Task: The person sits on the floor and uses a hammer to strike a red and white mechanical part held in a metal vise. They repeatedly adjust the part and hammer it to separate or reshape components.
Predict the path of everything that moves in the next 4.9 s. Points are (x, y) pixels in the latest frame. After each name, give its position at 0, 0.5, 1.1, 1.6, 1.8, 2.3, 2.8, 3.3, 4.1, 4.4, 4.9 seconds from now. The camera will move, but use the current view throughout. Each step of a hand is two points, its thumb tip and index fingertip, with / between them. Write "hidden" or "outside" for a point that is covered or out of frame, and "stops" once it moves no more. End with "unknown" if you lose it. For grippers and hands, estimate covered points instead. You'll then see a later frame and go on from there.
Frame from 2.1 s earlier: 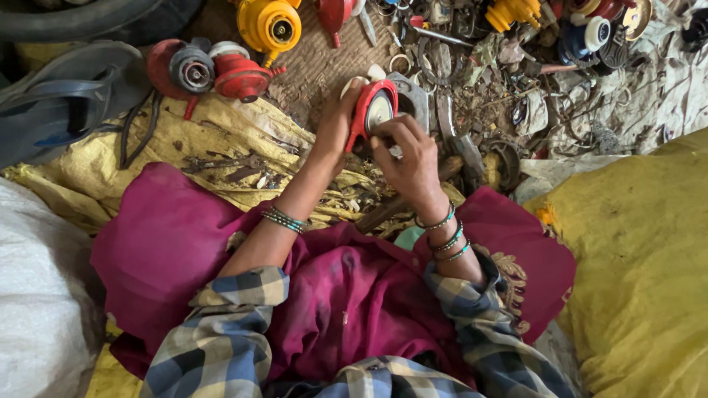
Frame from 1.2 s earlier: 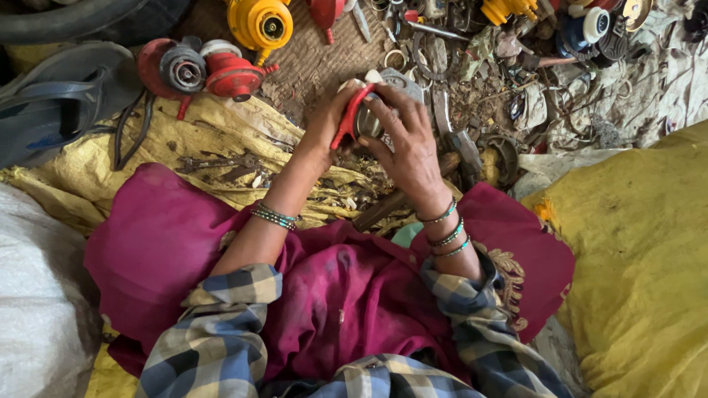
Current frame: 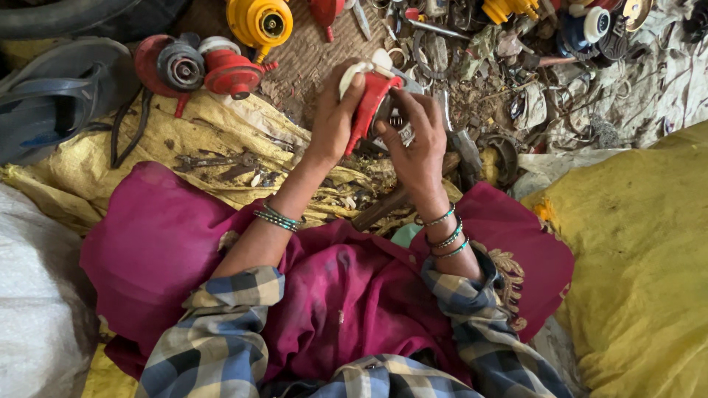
red gas regulator with white collar: (370, 99) (339, 130) (340, 134) (345, 139) (344, 136) (346, 143) (341, 151) (341, 155) (317, 129) (327, 129) (341, 136)
round metal diaphragm disc: (382, 118) (347, 143) (347, 146) (353, 153) (350, 151) (349, 162) (344, 169) (349, 169) (343, 192) (235, 7) hidden
small metal coil spring: (396, 122) hidden hidden hidden hidden hidden hidden hidden (352, 151) (352, 151) hidden
left hand: (355, 78)/(361, 63) (331, 114)/(339, 105) (333, 118)/(343, 114) (341, 123)/(349, 118) (337, 122)/(350, 114) (341, 132)/(350, 121) (333, 142)/(344, 121) (333, 147)/(345, 127) (302, 114)/(303, 110) (311, 111)/(317, 111) (321, 118)/(338, 111)
right hand: (377, 125)/(399, 89) (343, 148)/(358, 126) (342, 161)/(353, 134) (347, 166)/(358, 150) (343, 163)/(358, 138) (357, 160)/(362, 149) (356, 167)/(357, 169) (368, 157)/(370, 162) (353, 180)/(351, 173) (303, 36)/(299, 11) (364, 175)/(364, 162)

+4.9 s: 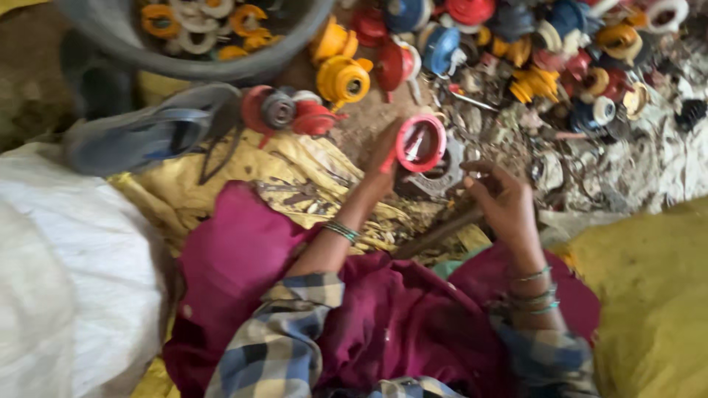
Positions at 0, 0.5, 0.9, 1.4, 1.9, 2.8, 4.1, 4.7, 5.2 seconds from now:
red gas regulator with white collar: (419, 144) (430, 152) (444, 162) (444, 179) (440, 183) (431, 185) (423, 161) (395, 149) (400, 159)
left hand: (401, 120)/(417, 117) (429, 144)/(423, 126) (455, 183)/(449, 136) (453, 184)/(447, 151) (451, 176)/(444, 153) (444, 160)/(439, 159) (413, 145)/(397, 124) (388, 121)/(385, 130) (395, 123)/(386, 132)
right hand: (464, 179)/(463, 163) (465, 173)/(445, 153) (472, 171)/(440, 157) (439, 199)/(444, 159) (432, 200)/(443, 164) (424, 193)/(434, 167) (438, 179)/(428, 160) (486, 171)/(475, 160) (434, 173)/(443, 162)

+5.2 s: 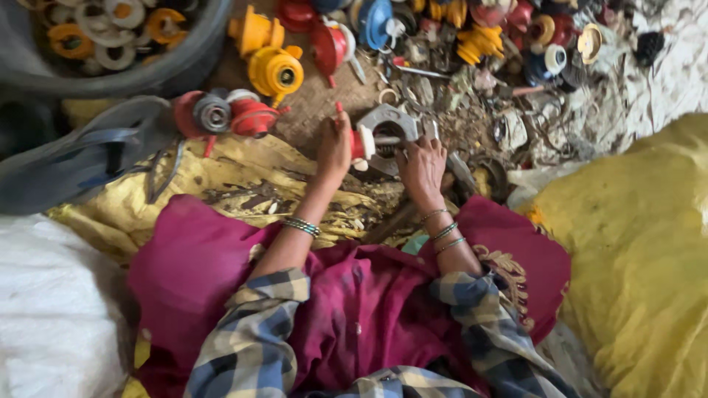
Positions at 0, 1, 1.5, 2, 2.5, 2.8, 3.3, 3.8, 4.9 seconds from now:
red gas regulator with white collar: (357, 143) (370, 134) (369, 136) (358, 145) (357, 143) (357, 141) (366, 143) (366, 141) (370, 139)
hammer with wooden handle: (402, 214) (402, 214) (402, 214) (402, 214) (425, 204) (427, 205) (456, 199) (420, 182) (524, 190)
left hand: (344, 106)/(340, 117) (358, 99)/(355, 114) (355, 101)/(357, 120) (344, 106)/(346, 121) (342, 105)/(345, 115) (345, 105)/(349, 113) (358, 116)/(352, 123) (359, 119)/(353, 120) (363, 118)/(354, 119)
right hand: (395, 151)/(402, 139) outside (403, 177)/(401, 163) (430, 187)/(425, 186) (410, 192)/(426, 191) (420, 187)/(429, 184) (459, 170)/(449, 173) (401, 204)/(434, 166) (469, 214)/(493, 187)

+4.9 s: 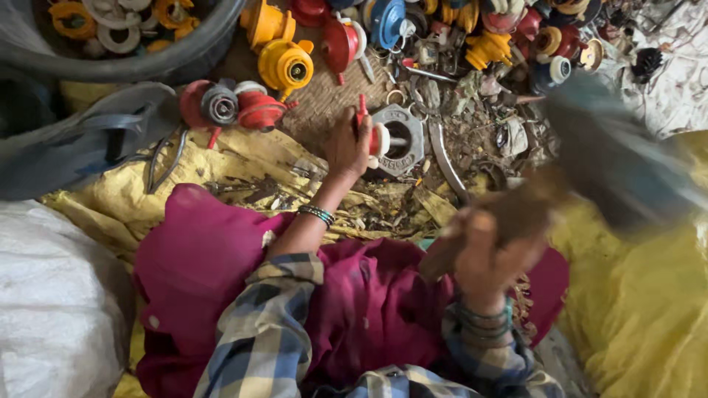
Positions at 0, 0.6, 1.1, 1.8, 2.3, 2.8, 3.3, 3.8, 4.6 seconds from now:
hammer with wooden handle: (539, 197) (575, 206) (483, 183) (519, 181) (430, 180) (422, 178) (643, 242) (577, 180) (647, 255)
right hand: (473, 216)/(497, 192) (503, 223)/(530, 203) (454, 211)/(469, 193) (487, 212)/(491, 189) (420, 207)/(427, 195) (429, 186)/(437, 177) (595, 243)/(610, 207) (511, 211)/(503, 204) (652, 271)/(638, 229)

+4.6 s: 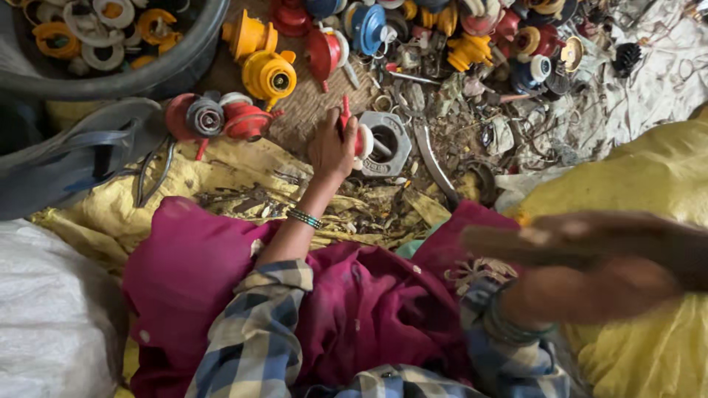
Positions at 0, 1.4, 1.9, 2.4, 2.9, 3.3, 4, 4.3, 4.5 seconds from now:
hammer with wooden handle: (625, 247) (409, 188) (605, 259) (472, 170) (400, 179) (622, 251) (625, 237) (409, 170) (423, 182)
left hand: (355, 120)/(342, 117) (355, 122)/(345, 115) (346, 113)/(342, 118) (355, 117)/(343, 113) (356, 119)/(345, 110) (355, 120)/(343, 117) (348, 112)/(337, 111) (351, 113)/(338, 108) (345, 113)/(332, 101)
right hand: (632, 261)/(616, 221) (404, 196)/(406, 201) (585, 268)/(514, 239) (461, 193)/(458, 191) (408, 197)/(411, 190) (603, 239)/(590, 199) (598, 235)/(605, 204) (406, 194)/(417, 183) (417, 192)/(417, 195)

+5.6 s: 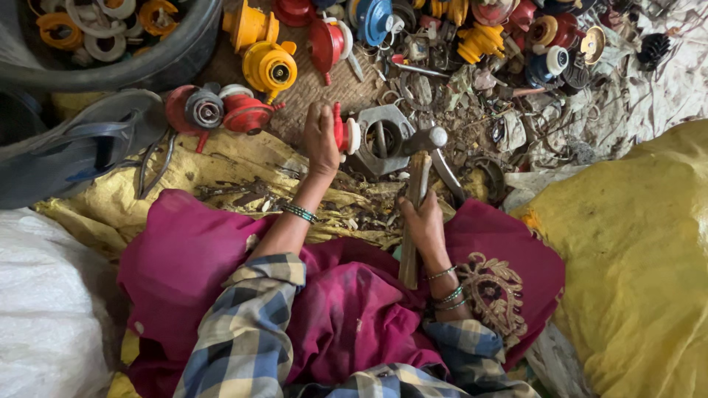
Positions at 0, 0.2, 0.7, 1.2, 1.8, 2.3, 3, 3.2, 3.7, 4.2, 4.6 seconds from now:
red gas regulator with white collar: (345, 134) (351, 131) (360, 130) (365, 130) stops
hammer with wooden handle: (417, 188) (418, 188) (414, 190) (431, 178) (530, 195) (628, 240) (635, 259) (469, 183) (635, 262) (503, 176) (462, 178)
left hand: (325, 106)/(331, 116) (332, 104)/(338, 111) (344, 104)/(354, 105) (352, 107)/(359, 106) (350, 107)/(357, 104) (349, 105)/(355, 101) (345, 105)/(351, 95) (348, 105)/(352, 96) (347, 107)/(354, 98) (349, 105)/(350, 111) (349, 104)/(350, 95)
right hand: (402, 200)/(413, 198) (403, 199)/(414, 199) (402, 202)/(409, 197) (405, 192)/(420, 177) (448, 203)/(464, 189) (526, 234)/(537, 212) (611, 239)/(602, 199) (439, 182)/(451, 173) (608, 251)/(611, 226) (481, 217)/(473, 217) (446, 174)/(451, 170)

